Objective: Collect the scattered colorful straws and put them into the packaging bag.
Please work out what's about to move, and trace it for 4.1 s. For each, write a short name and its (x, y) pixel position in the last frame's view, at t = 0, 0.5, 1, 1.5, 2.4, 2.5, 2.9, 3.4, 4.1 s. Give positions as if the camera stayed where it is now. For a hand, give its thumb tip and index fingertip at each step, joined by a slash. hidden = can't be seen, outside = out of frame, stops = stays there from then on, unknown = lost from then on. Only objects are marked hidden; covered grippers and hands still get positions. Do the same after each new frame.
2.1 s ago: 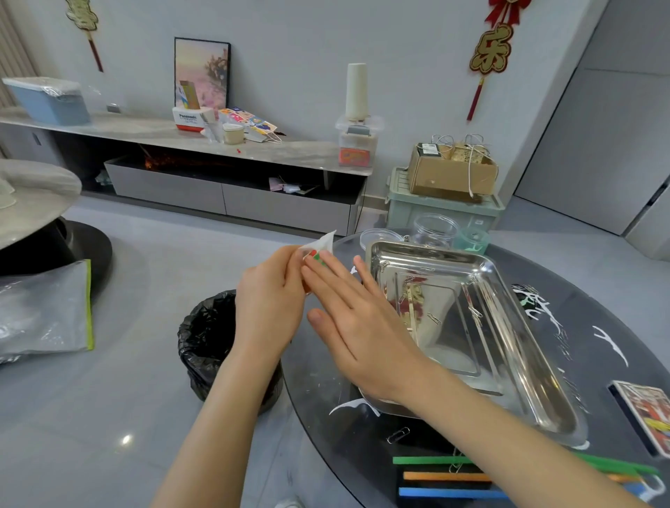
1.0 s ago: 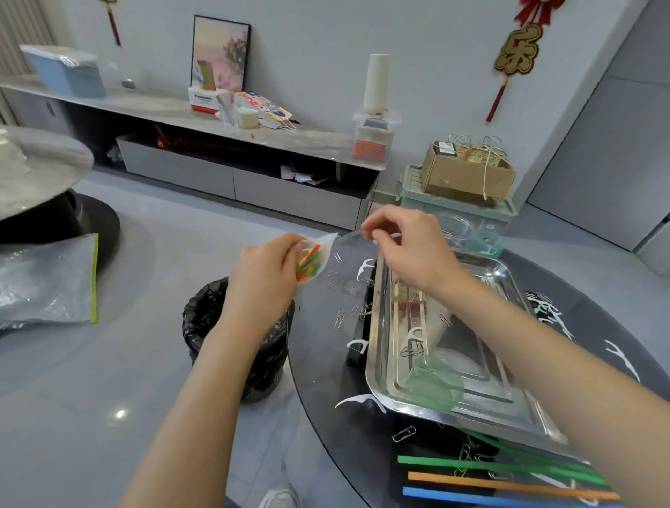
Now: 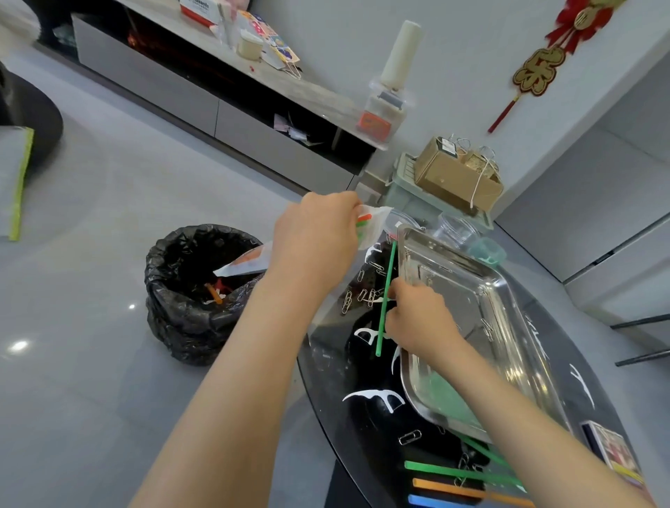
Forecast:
plastic straw packaging bag: (256, 259) (255, 259) (348, 236) (370, 246) (392, 248) (393, 253) (401, 285) (348, 353) (359, 350)
green straw: (386, 299) (383, 301) (459, 304) (501, 327) (429, 292) (417, 292) hidden hidden hidden
orange and green straw pair: (482, 485) (482, 485) (482, 485) (482, 485) (482, 485) (482, 485) (482, 485) (446, 449) (465, 444)
left hand: (347, 205)/(355, 212) (347, 205)/(358, 209) (343, 208)/(349, 220) (366, 224)/(373, 230) (385, 227)/(393, 229) (388, 232)/(396, 234) (401, 258)/(410, 256) (433, 375)/(427, 359) (441, 371)/(436, 352)
right hand: (400, 308)/(393, 297) (381, 296)/(390, 294) (460, 322)/(458, 354) (502, 319)/(502, 348) (441, 289)/(421, 287) (426, 298)/(414, 285) (448, 315)/(456, 318) outside/(487, 476) outside

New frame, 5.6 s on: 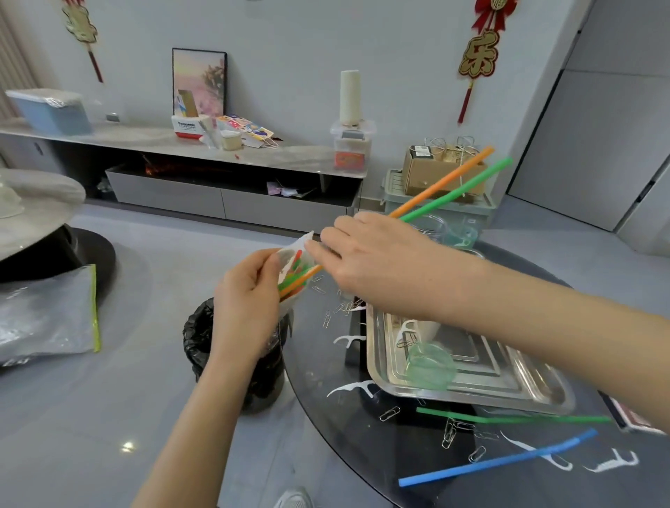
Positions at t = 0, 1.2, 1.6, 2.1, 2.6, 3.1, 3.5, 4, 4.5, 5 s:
plastic straw packaging bag: (293, 270) (289, 266) (303, 273) (302, 273) (338, 289) (304, 336) (323, 335) (330, 333) (334, 333) (323, 325)
orange and green straw pair: (398, 217) (352, 211) (325, 255) (300, 269) hidden hidden hidden hidden hidden hidden
blue and green straw pair: (508, 442) (508, 442) (508, 442) (508, 442) (508, 442) (504, 444) (531, 434) (526, 424) (534, 432) (564, 398)
left hand: (276, 252)/(296, 254) (273, 247)/(294, 254) (285, 254)/(305, 255) (288, 250)/(309, 252) (322, 270)/(340, 271) (381, 325)/(381, 317) (389, 332)/(390, 317) (389, 336)/(389, 323) (397, 331)/(396, 318) (390, 313)/(387, 300)
right hand: (343, 246)/(328, 245) (380, 174)/(397, 154) (342, 196)/(333, 197) (305, 273)/(301, 231) (346, 335)/(326, 299) (513, 494)/(498, 473) (563, 477)/(541, 456) (559, 463)/(535, 419) (579, 462)/(558, 441) (593, 421)/(563, 396)

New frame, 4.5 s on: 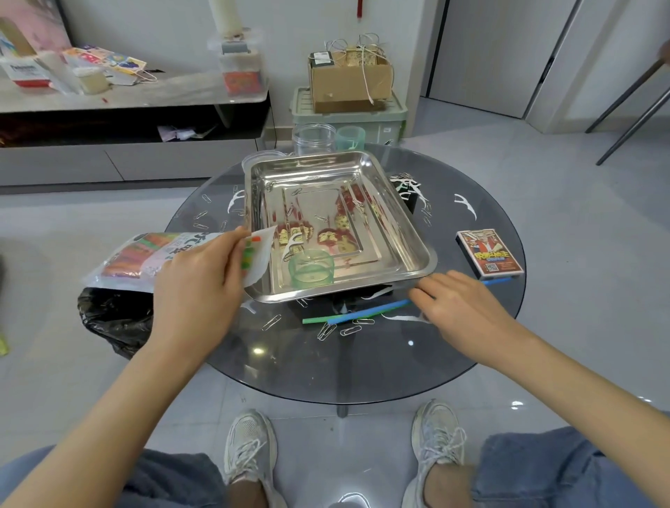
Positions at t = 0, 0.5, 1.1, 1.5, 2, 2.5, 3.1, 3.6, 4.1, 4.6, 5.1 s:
plastic straw packaging bag: (167, 259) (148, 252) (136, 215) (134, 211) (135, 211) (91, 198) (92, 220) (87, 191) (93, 216) (101, 191) (109, 195)
blue and green straw pair: (406, 303) (401, 263) (284, 201) (213, 108) (142, 78) (102, 37) (71, 99) (76, 128) outside hidden hidden
left hand: (239, 241)/(248, 230) (219, 223)/(232, 212) (105, 193)/(135, 192) (102, 195)/(134, 188) (98, 189)/(130, 187) (58, 177)/(82, 170) (67, 179)/(93, 175) (69, 181)/(92, 169) (60, 173)/(91, 168) (69, 178)/(92, 167) (78, 161)/(109, 153)
right hand: (446, 317)/(426, 305) (434, 277)/(406, 262) (335, 233)/(278, 204) (272, 144)/(235, 148) (156, 135)/(169, 158) (130, 106)/(145, 130) (114, 170)/(135, 189) (105, 190)/(128, 204) (59, 207)/(55, 156) (88, 240)/(89, 211) (160, 213)/(100, 132)

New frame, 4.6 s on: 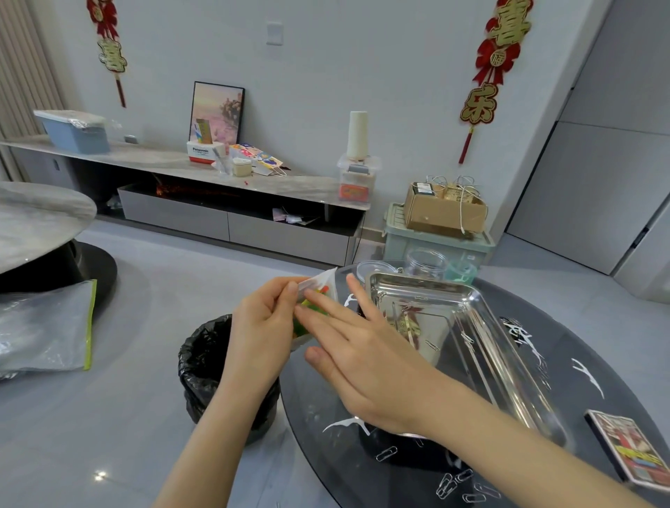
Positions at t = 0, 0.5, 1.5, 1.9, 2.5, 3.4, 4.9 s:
plastic straw packaging bag: (312, 299) (327, 309) (451, 312) (484, 365) (475, 364) (501, 429) (491, 418)
pink straw: hidden hidden hidden hidden hidden (448, 308) (420, 292)
stainless steel tray: (455, 351) (455, 351) (455, 351) (447, 362) (430, 352) (437, 418) (413, 408)
round green plastic lid: (432, 405) (432, 405) (432, 405) (432, 405) (420, 395) outside hidden
left hand: (291, 281)/(317, 281) (319, 279)/(344, 280) (527, 363)/(544, 356) (406, 336)/(384, 312) (372, 333)/(363, 322) (369, 388)/(356, 375) (404, 286)/(398, 281)
right hand: (307, 344)/(296, 310) (343, 325)/(329, 256) (503, 346)/(481, 318) (533, 394)/(523, 358) (524, 374)/(520, 374) (575, 468)/(574, 460) (450, 292)/(446, 293)

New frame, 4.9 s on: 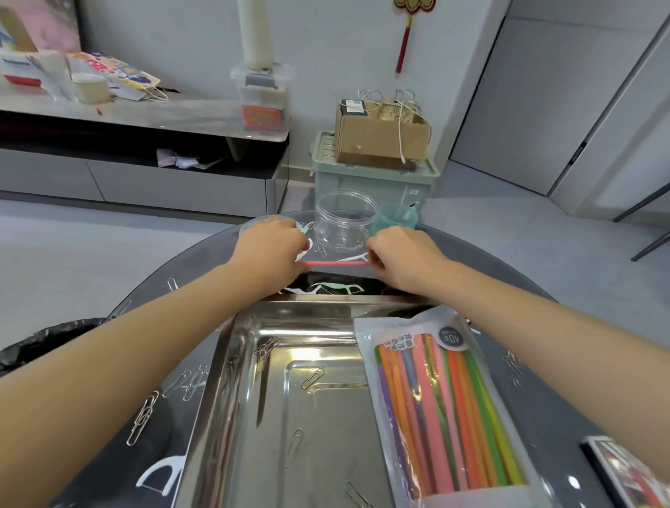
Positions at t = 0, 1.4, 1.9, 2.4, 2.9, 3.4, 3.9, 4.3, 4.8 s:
plastic straw packaging bag: (455, 440) (455, 440) (455, 440) (455, 440) (439, 452) (526, 432) (494, 369) (504, 366) (559, 304)
pink straw: (335, 263) (422, 248) outside hidden hidden hidden hidden hidden hidden
yellow straw: hidden (491, 298) (565, 342) outside hidden hidden hidden hidden hidden
left hand: (311, 256)/(304, 246) (389, 267)/(401, 291) (650, 348)/(640, 375) outside outside unknown
right hand: (381, 256)/(376, 256) (488, 212)/(493, 228) (629, 200)/(651, 239) outside unknown

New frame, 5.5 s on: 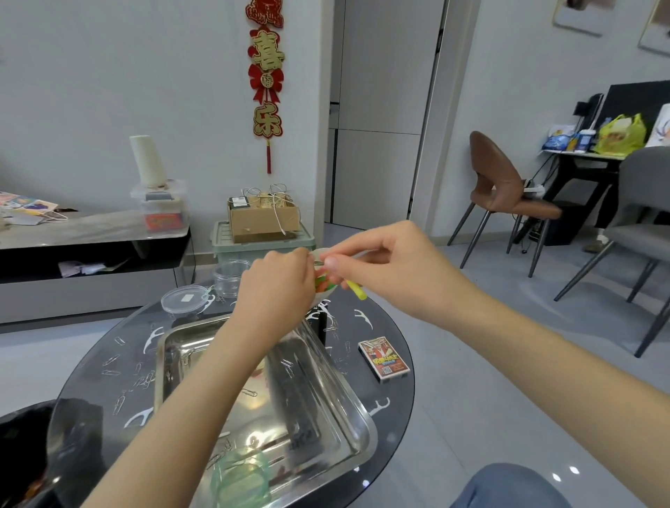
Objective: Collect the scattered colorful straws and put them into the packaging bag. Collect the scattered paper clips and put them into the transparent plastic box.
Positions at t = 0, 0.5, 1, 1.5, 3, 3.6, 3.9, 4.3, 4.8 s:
plastic straw packaging bag: (322, 279) (318, 280) (315, 279) (313, 286) (287, 340) (326, 336) (362, 366) (369, 380) (362, 382)
left hand: (304, 253)/(301, 265) (302, 254)/(298, 273) (301, 248)/(297, 273) (304, 252)/(297, 272) (229, 195)/(231, 200) (242, 232)/(234, 236) (267, 327)/(266, 316) (301, 344)/(295, 320) (233, 362)/(233, 338)
right hand: (327, 260)/(317, 262) (327, 266)/(309, 257) (320, 254)/(311, 249) (323, 262)/(310, 257) (277, 183)/(268, 193) (278, 281)/(283, 269) (310, 306)/(314, 303) (312, 321)/(320, 328) (304, 322)/(312, 328)

